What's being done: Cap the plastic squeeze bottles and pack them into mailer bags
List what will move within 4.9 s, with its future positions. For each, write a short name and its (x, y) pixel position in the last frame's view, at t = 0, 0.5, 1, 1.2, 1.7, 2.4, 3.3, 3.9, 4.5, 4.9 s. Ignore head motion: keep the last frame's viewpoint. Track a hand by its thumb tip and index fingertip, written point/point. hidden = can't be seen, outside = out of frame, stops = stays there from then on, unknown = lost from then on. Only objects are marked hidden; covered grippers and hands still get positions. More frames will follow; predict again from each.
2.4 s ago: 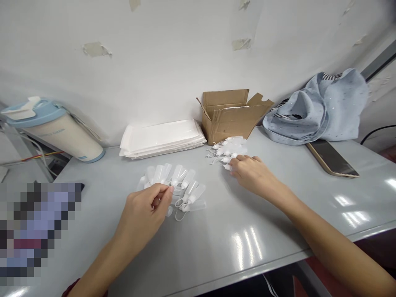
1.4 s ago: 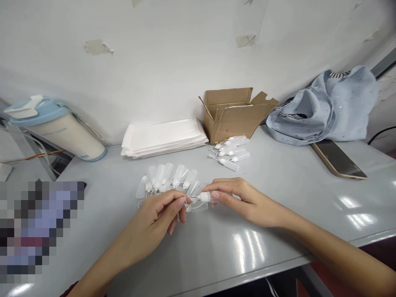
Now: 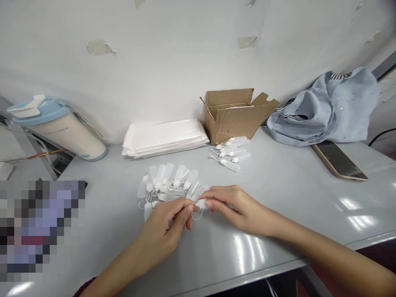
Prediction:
small translucent squeeze bottle with white cap: (204, 204) (207, 200) (203, 206) (204, 205) (205, 201) (204, 204) (194, 183) stops
small translucent squeeze bottle with white cap: (231, 166) (231, 166) (231, 166) (231, 166) (231, 166) (231, 166) (231, 166) (227, 167) (205, 192) (206, 193)
left hand: (193, 206)/(191, 227) (191, 205)/(194, 208) (192, 208)/(193, 219) (194, 208)/(194, 220) (189, 198)/(188, 212) (192, 206)/(190, 220) (179, 197)/(180, 201) (173, 195)/(173, 204) (180, 188)/(181, 202) (184, 196)/(186, 205)
right hand: (206, 202)/(202, 213) (209, 200)/(201, 206) (206, 206)/(199, 210) (205, 205)/(199, 212) (207, 199)/(200, 206) (208, 202)/(203, 211) (225, 172)/(223, 164) (228, 169)/(227, 168) (214, 193)/(202, 188) (214, 195)/(202, 192)

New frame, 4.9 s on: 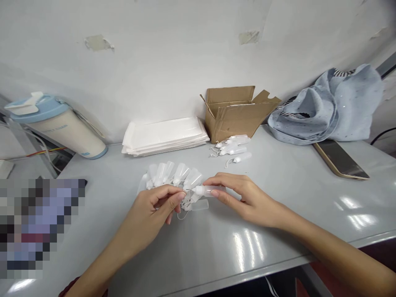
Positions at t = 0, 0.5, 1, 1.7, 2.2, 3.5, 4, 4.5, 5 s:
small translucent squeeze bottle with white cap: (206, 191) (206, 194) (206, 196) (205, 194) (202, 196) (203, 198) (203, 197) (211, 186) (195, 182)
left hand: (183, 194)/(186, 203) (183, 200)/(194, 200) (185, 200)/(196, 200) (186, 201)/(197, 201) (187, 201)/(198, 202) (189, 204)/(190, 221) (189, 204)/(191, 213) (185, 202)/(189, 200) (178, 193)/(176, 202)
right hand: (214, 193)/(202, 190) (215, 193)/(201, 193) (214, 194)/(200, 194) (214, 193)/(202, 192) (212, 199)/(200, 192) (214, 199)/(198, 194) (215, 198)/(201, 194) (221, 188)/(208, 185) (233, 161)/(229, 163)

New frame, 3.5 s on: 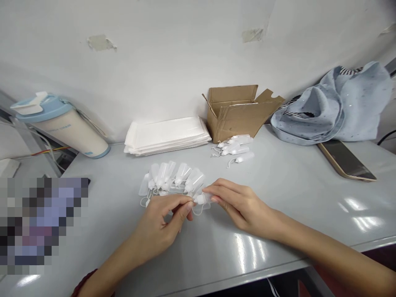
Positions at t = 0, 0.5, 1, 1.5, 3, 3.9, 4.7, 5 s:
small translucent squeeze bottle with white cap: (205, 198) (205, 197) (213, 187) (197, 182) hidden hidden hidden hidden
small translucent squeeze bottle with white cap: (245, 157) (245, 157) (245, 157) (244, 158) (219, 193) (216, 197) (215, 201) (215, 202)
left hand: (191, 204)/(192, 222) (191, 204)/(192, 213) (187, 202)/(191, 200) (180, 193)/(178, 202) (181, 191)/(189, 193) (190, 201)/(191, 217) (190, 199)/(195, 214) (191, 201)/(195, 216)
right hand: (216, 200)/(200, 194) (218, 199)/(203, 194) (223, 189)/(210, 186) (236, 161)/(231, 163) (222, 202)/(212, 193) (219, 204)/(209, 194) (219, 208)/(209, 200) (220, 208)/(209, 201)

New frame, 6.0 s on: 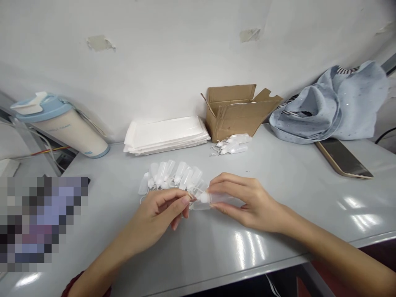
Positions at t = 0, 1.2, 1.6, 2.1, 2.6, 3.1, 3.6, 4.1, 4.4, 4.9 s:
small translucent squeeze bottle with white cap: (214, 198) (211, 202) (214, 197) (212, 201) (213, 200) (212, 203) (171, 168) (174, 166) stops
small translucent squeeze bottle with white cap: (239, 149) (239, 149) (239, 149) (239, 149) (239, 149) (239, 149) (239, 149) (237, 150) (235, 150) (217, 169)
small translucent squeeze bottle with white cap: hidden hidden hidden hidden hidden hidden hidden hidden (225, 154) (238, 175)
left hand: (191, 198)/(192, 212) (196, 203)/(193, 218) (189, 193)/(193, 210) (195, 201)/(192, 218) (190, 194)/(195, 213) (196, 205)/(193, 223) (171, 184)/(171, 196) (168, 177)/(163, 171) (172, 180)/(169, 174) (179, 186)/(180, 180)
right hand: (216, 205)/(206, 197) (211, 208)/(204, 201) (212, 205)/(205, 197) (210, 208)/(204, 201) (210, 208)/(204, 200) (209, 211)/(204, 204) (220, 177)/(215, 164) (237, 155)/(226, 145) (233, 155)/(224, 153) (221, 174)/(214, 165)

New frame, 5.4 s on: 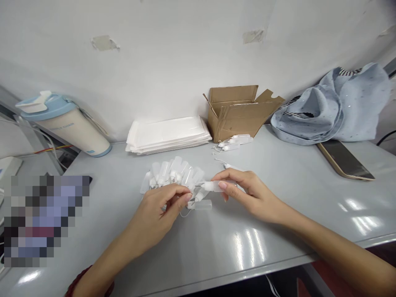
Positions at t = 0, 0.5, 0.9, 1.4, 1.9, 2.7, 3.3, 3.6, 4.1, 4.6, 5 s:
small translucent squeeze bottle with white cap: (213, 186) (211, 192) (211, 194) (209, 195) (208, 197) (207, 198) (206, 198) (206, 197) (199, 182) (188, 170) hidden
left hand: (190, 194)/(191, 203) (189, 190)/(187, 209) (190, 191)/(189, 211) (190, 192)/(188, 212) (194, 195)/(191, 213) (192, 197)/(191, 211) (186, 192)/(189, 206) (187, 191)/(189, 203) (176, 185)/(176, 194) (178, 190)/(177, 193) (177, 190)/(175, 199)
right hand: (219, 183)/(212, 189) (216, 187)/(209, 195) (216, 187)/(210, 198) (213, 193)/(207, 197) (212, 193)/(205, 199) (211, 194)/(204, 199) (211, 193)/(203, 199) (212, 192)/(204, 199) (215, 183)/(210, 179) (237, 173)/(237, 166) (237, 172)/(235, 170)

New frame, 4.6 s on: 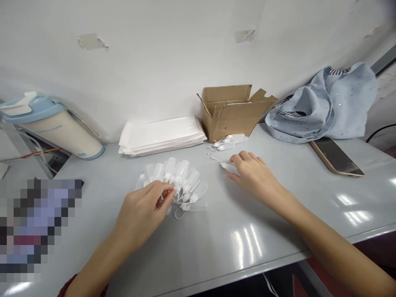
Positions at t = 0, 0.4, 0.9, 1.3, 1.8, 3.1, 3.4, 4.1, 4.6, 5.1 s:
small translucent squeeze bottle with white cap: (230, 167) (227, 167) (213, 175) (209, 186) (205, 191) (203, 196) (203, 197) (202, 199) (201, 200) (203, 195)
left hand: (173, 192)/(171, 195) (171, 192)/(168, 201) (176, 192)/(177, 189) (180, 194)/(183, 202) (185, 199)/(188, 207) (185, 200)/(189, 209) (186, 202)/(190, 209) (187, 202)/(188, 214) (189, 202)/(190, 214) (179, 192)/(185, 204)
right hand: (232, 173)/(233, 166) (232, 172)/(230, 169) (217, 173)/(209, 175) (213, 178)/(205, 188) (210, 185)/(206, 197) (208, 189)/(205, 203) (207, 190)/(206, 206) (205, 193)/(202, 207) (205, 195)/(199, 207) (207, 189)/(202, 203)

